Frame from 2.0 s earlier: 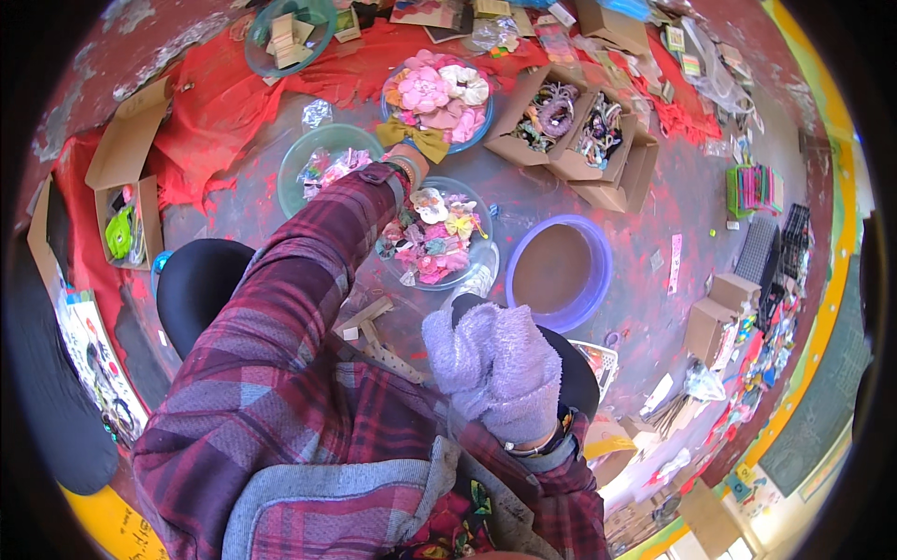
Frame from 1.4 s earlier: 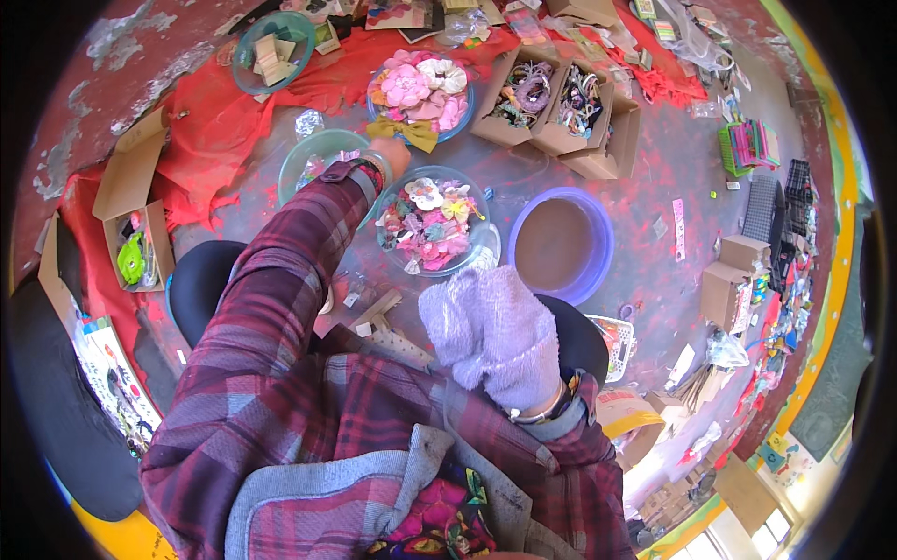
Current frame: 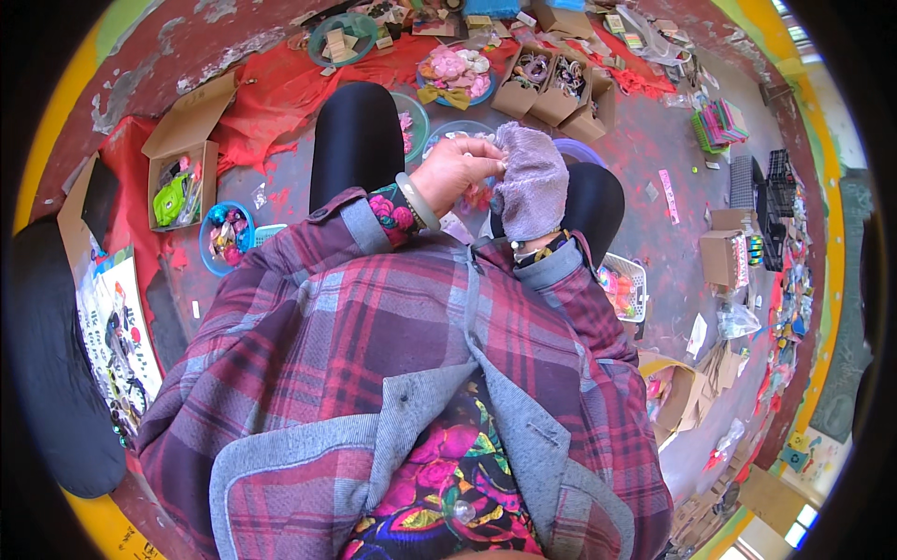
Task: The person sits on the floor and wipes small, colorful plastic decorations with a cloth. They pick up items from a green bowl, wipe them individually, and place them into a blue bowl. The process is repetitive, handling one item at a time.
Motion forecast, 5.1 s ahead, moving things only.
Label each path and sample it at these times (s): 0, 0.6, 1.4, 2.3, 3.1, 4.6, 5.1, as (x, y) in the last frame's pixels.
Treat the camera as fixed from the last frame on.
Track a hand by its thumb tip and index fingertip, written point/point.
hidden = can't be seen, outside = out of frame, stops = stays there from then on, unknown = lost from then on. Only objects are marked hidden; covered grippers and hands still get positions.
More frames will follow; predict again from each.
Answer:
purple cloth: (531, 179) (522, 181) (578, 192) (541, 185) (543, 175) (542, 180) (548, 184)
left hand: (501, 166)/(503, 163) (485, 158)/(489, 159) (469, 125)/(473, 130) (472, 136)/(496, 119) (483, 137)/(489, 145) (475, 145)/(480, 147) (461, 130)/(465, 132)
right hand: (494, 168)/(500, 138) (490, 168)/(497, 141) (561, 180)/(574, 160) (516, 176)/(523, 144) (513, 164)/(517, 139) (512, 180)/(518, 169) (517, 172)/(519, 163)

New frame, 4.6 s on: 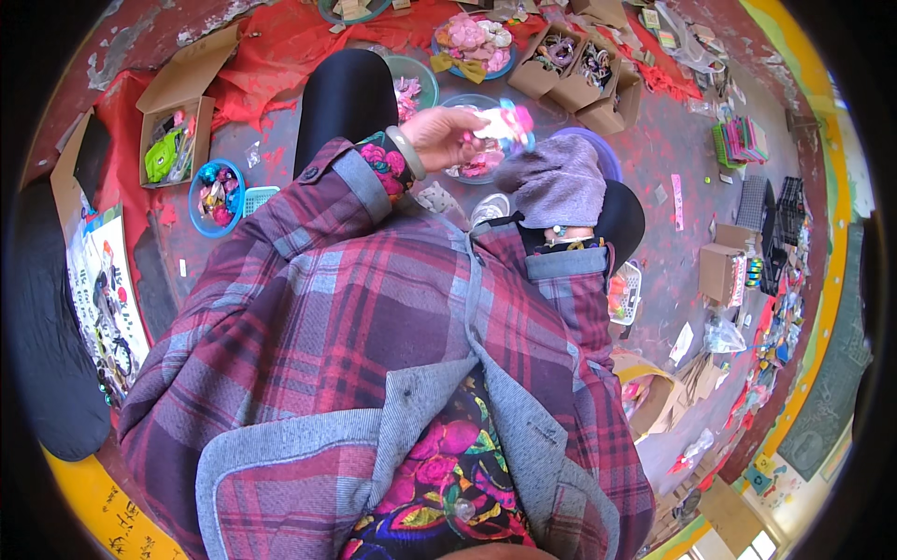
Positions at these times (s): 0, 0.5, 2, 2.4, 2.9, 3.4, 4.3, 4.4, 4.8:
purple cloth: (555, 179) (561, 185) (555, 187) (554, 187) (580, 187) (579, 186) (580, 188) (579, 190) (557, 180)
multicolored flower clips on white card: (505, 126) (498, 118) (514, 112) (521, 133) (495, 89) hidden hidden hidden hidden
left hand: (488, 131)/(493, 133) (475, 112)/(479, 115) (471, 119)/(492, 114) (474, 131)/(492, 129) (470, 96)/(468, 88) (486, 132)/(482, 134) (509, 116)/(524, 105) (514, 127)/(526, 112) (512, 152)/(522, 118)
right hand: (523, 175)/(531, 163) (529, 166)/(534, 157) (538, 173)/(543, 167) (532, 169)/(535, 163) (564, 178)/(575, 176) (569, 185)/(578, 183) (590, 157)/(586, 150) (574, 161)/(578, 152) (529, 178)/(540, 142)

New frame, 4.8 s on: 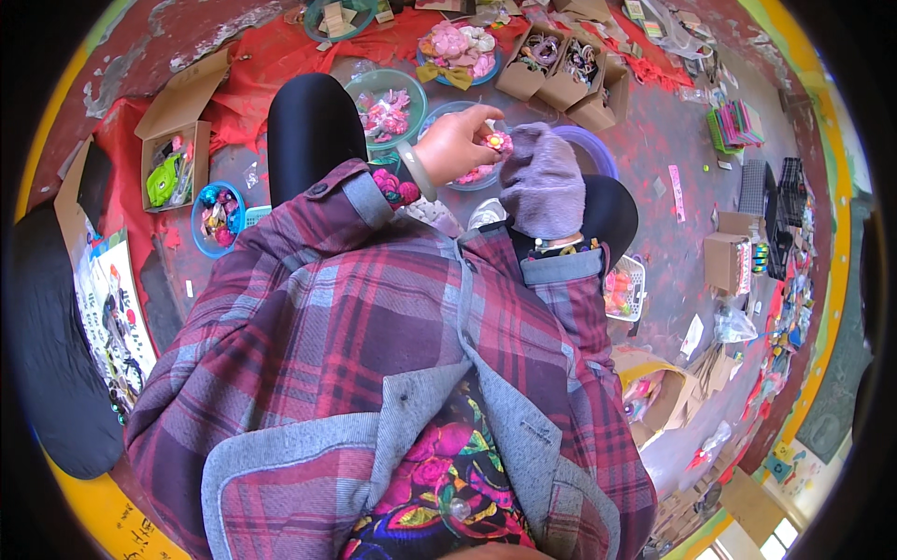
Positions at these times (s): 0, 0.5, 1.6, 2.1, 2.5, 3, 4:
purple cloth: (541, 179) (531, 186) (525, 135) (381, 74) (403, 77) (405, 74) (409, 87)
small pink flower ornament: (498, 143) (500, 151) hidden (524, 143) (524, 143) (527, 120) hidden
left hand: (495, 155)/(503, 120) (499, 166)/(514, 126) (491, 109)/(498, 100) (370, 51)/(376, 49) (370, 58)/(379, 55) (388, 60)/(396, 59) (406, 55)/(416, 59)
right hand: (513, 179)/(521, 143) (496, 165)/(502, 149) (493, 136)/(480, 90) (536, 154)/(535, 156) (507, 169)/(508, 168) (532, 133)/(531, 136) (555, 76)/(535, 73)

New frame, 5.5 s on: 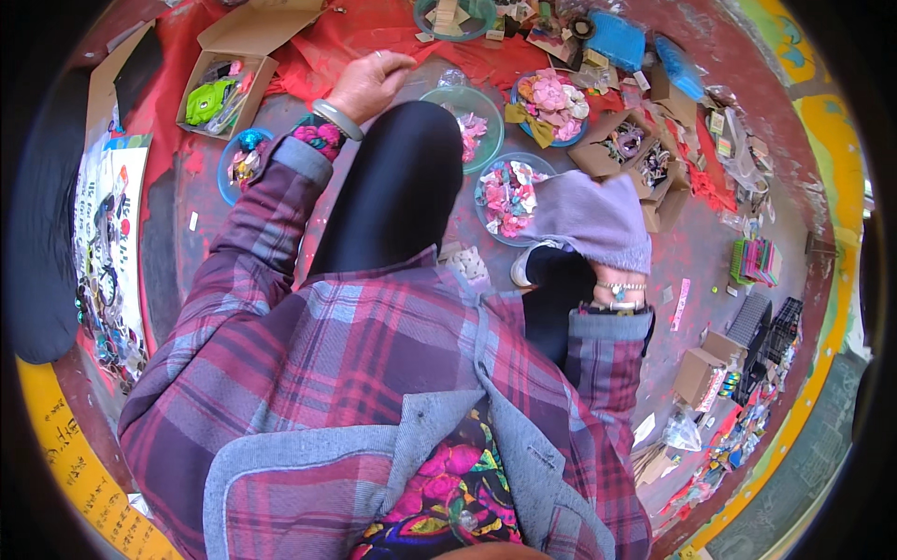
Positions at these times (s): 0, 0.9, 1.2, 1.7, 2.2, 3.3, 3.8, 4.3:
purple cloth: (591, 218) (605, 228) (601, 227) (602, 233) (627, 222) (595, 242) (594, 245) (607, 240)
packet of pink and teal ornaments: hidden (439, 123) (442, 121) (451, 111) (507, 88) (570, 230) (563, 232) (578, 231)
left hand: (408, 76)/(415, 65) (450, 166)/(452, 146) (442, 156)/(447, 145) (450, 105)/(451, 100) (509, 85)/(520, 77) (579, 225)/(577, 226) (574, 225)/(571, 224) (560, 218)/(575, 218)
right hand: (568, 208)/(574, 205) (585, 221)/(584, 185) (584, 223)/(581, 191) (587, 228)/(586, 198) (604, 188)/(612, 180) (580, 207)/(593, 184) (569, 223)/(583, 190) (592, 211)/(601, 193)

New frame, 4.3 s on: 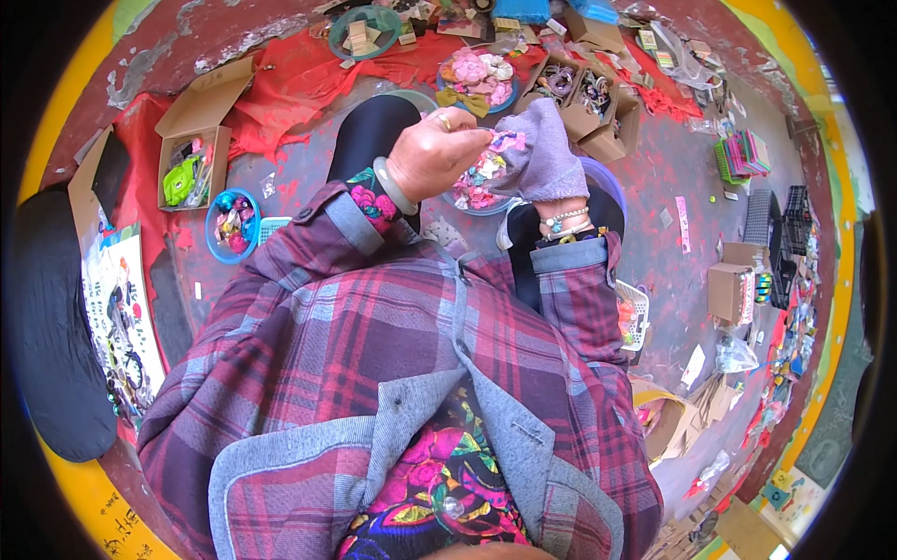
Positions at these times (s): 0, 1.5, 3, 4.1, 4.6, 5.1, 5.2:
purple cloth: (541, 153) (538, 152) (522, 168) (568, 161) (567, 163) stops
packet of pink and teal ornaments: (502, 151) (471, 131) (486, 157) hidden hidden hidden hidden
left hand: (478, 145)/(489, 138) (456, 123)/(466, 115) (487, 160)/(484, 160) (484, 131)/(481, 137) (479, 134)/(488, 127) (479, 134)/(497, 123) (478, 131)/(493, 120)
right hand: (512, 131)/(515, 114) (512, 142)/(527, 104) (491, 156)/(486, 126) (584, 123)/(563, 123) (584, 125)/(563, 120) (573, 125)/(551, 119) (565, 127)/(548, 119)

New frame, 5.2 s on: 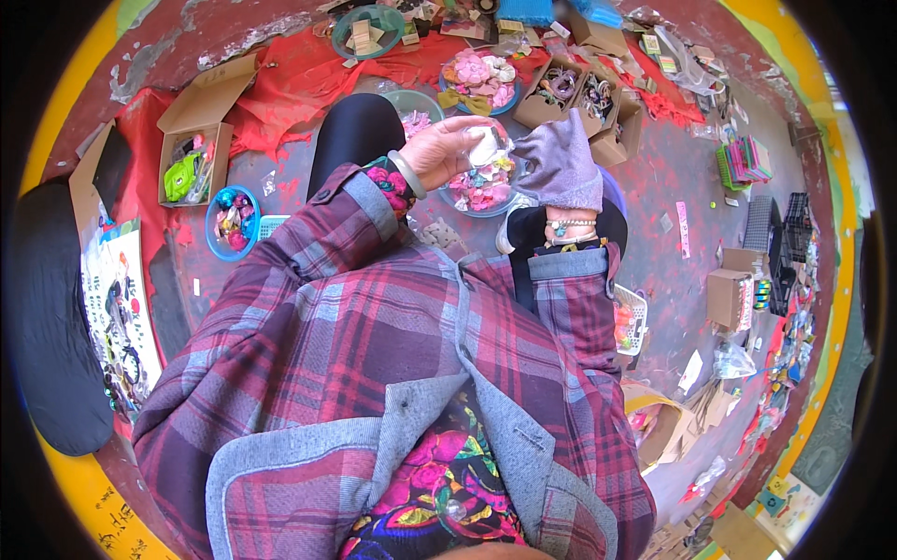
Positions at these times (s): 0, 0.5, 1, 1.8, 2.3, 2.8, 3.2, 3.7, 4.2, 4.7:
purple cloth: (559, 165) (541, 164) (531, 176) (530, 167) (536, 172) (531, 160) (536, 168) (533, 161) (539, 171) (528, 160)
packet of white and red ornaments: (485, 147) (496, 142) (502, 140) (499, 164) (504, 165) (501, 135) (497, 152) (494, 131) (493, 154) (487, 124)
left hand: (477, 132)/(492, 122) (476, 141)/(498, 126) (483, 138)/(489, 140) (496, 154)/(495, 156) (497, 165)/(495, 162) (485, 141)/(484, 139) (484, 142)/(482, 146) (474, 127)/(472, 130) (485, 145)/(481, 145) (475, 130)/(475, 125)
right hand: (564, 130)/(548, 122) (507, 148)/(511, 114) (499, 168)/(502, 138) (490, 168)/(493, 141) (505, 155)/(525, 124) (510, 137)/(512, 123) (505, 147)/(511, 120) (531, 129)/(524, 124) (509, 155)/(503, 123) (505, 143)/(513, 122)

